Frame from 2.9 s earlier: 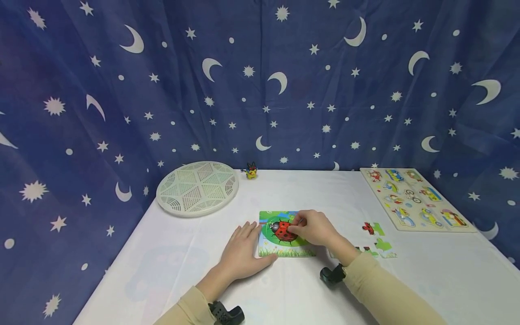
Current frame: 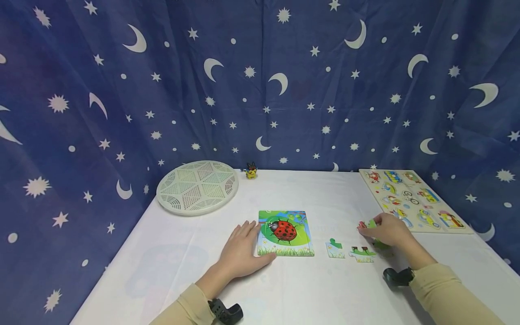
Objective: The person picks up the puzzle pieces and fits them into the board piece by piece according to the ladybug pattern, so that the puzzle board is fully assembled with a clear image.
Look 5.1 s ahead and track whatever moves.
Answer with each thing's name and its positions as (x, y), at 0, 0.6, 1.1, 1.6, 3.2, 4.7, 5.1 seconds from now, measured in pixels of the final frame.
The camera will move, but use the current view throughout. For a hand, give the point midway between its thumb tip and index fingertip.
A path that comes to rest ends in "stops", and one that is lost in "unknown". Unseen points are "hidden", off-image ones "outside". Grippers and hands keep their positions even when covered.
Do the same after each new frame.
red and green puzzle piece: (366, 226) (352, 223) (336, 218) (326, 219) (302, 230) stops
right hand: (368, 228) (352, 222) (338, 219) (328, 219) (303, 226) stops

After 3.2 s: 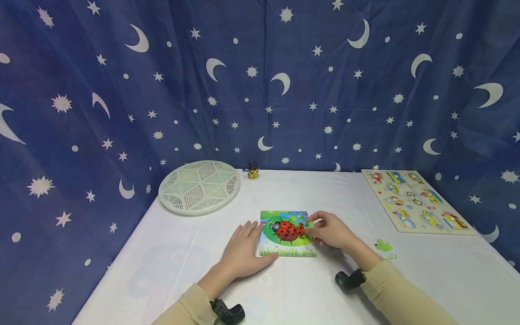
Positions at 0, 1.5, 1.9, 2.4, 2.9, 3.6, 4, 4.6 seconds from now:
dark green and white puzzle piece: hidden hidden hidden hidden (337, 246) (339, 248) (336, 251) (321, 248)
right hand: (305, 226) (301, 229) (304, 228) (321, 235) (332, 248) (335, 250) (333, 251) (319, 246)

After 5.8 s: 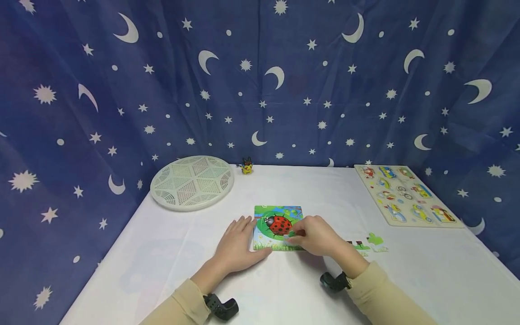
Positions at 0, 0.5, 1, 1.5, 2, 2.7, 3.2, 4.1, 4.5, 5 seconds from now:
dark green and white puzzle piece: (288, 240) (280, 240) (271, 239) (265, 239) stops
right hand: (293, 241) (286, 241) (276, 243) (269, 242) (263, 239) (264, 234) (267, 233) (308, 235) (332, 240) (353, 250)

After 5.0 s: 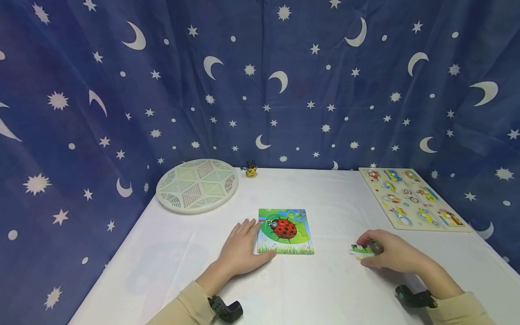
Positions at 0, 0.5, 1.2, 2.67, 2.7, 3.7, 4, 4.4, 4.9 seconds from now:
puzzle piece with ladybug legs: (362, 251) (361, 250) (348, 246) (314, 241) (312, 241) (296, 243) (291, 242) (284, 243) (282, 243)
right hand: (358, 254) (362, 253) (348, 251) (315, 245) (313, 245) (299, 247) (295, 247) (290, 247) (285, 245)

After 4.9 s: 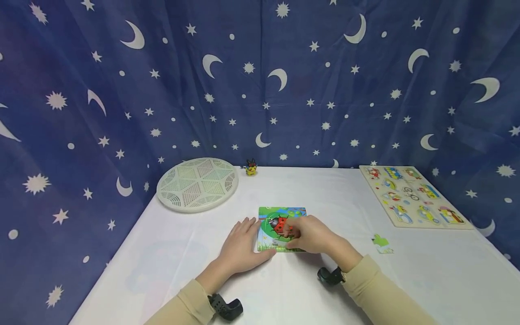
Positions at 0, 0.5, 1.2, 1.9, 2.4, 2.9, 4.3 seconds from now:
right hand: (285, 243) (284, 241) (284, 246) (299, 233) (325, 232) (354, 234) (384, 239)

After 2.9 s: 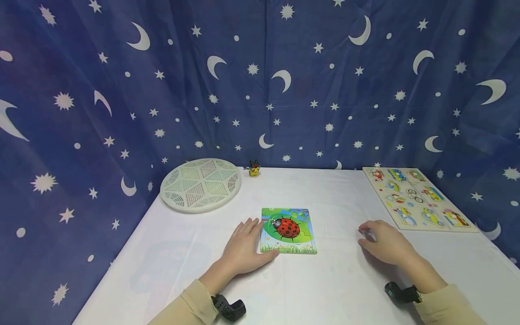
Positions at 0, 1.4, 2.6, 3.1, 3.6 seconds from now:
light green and white puzzle piece: hidden (387, 242) (350, 234) (333, 230) (320, 230)
right hand: (357, 236) (388, 242) (346, 236) (329, 228) (319, 229)

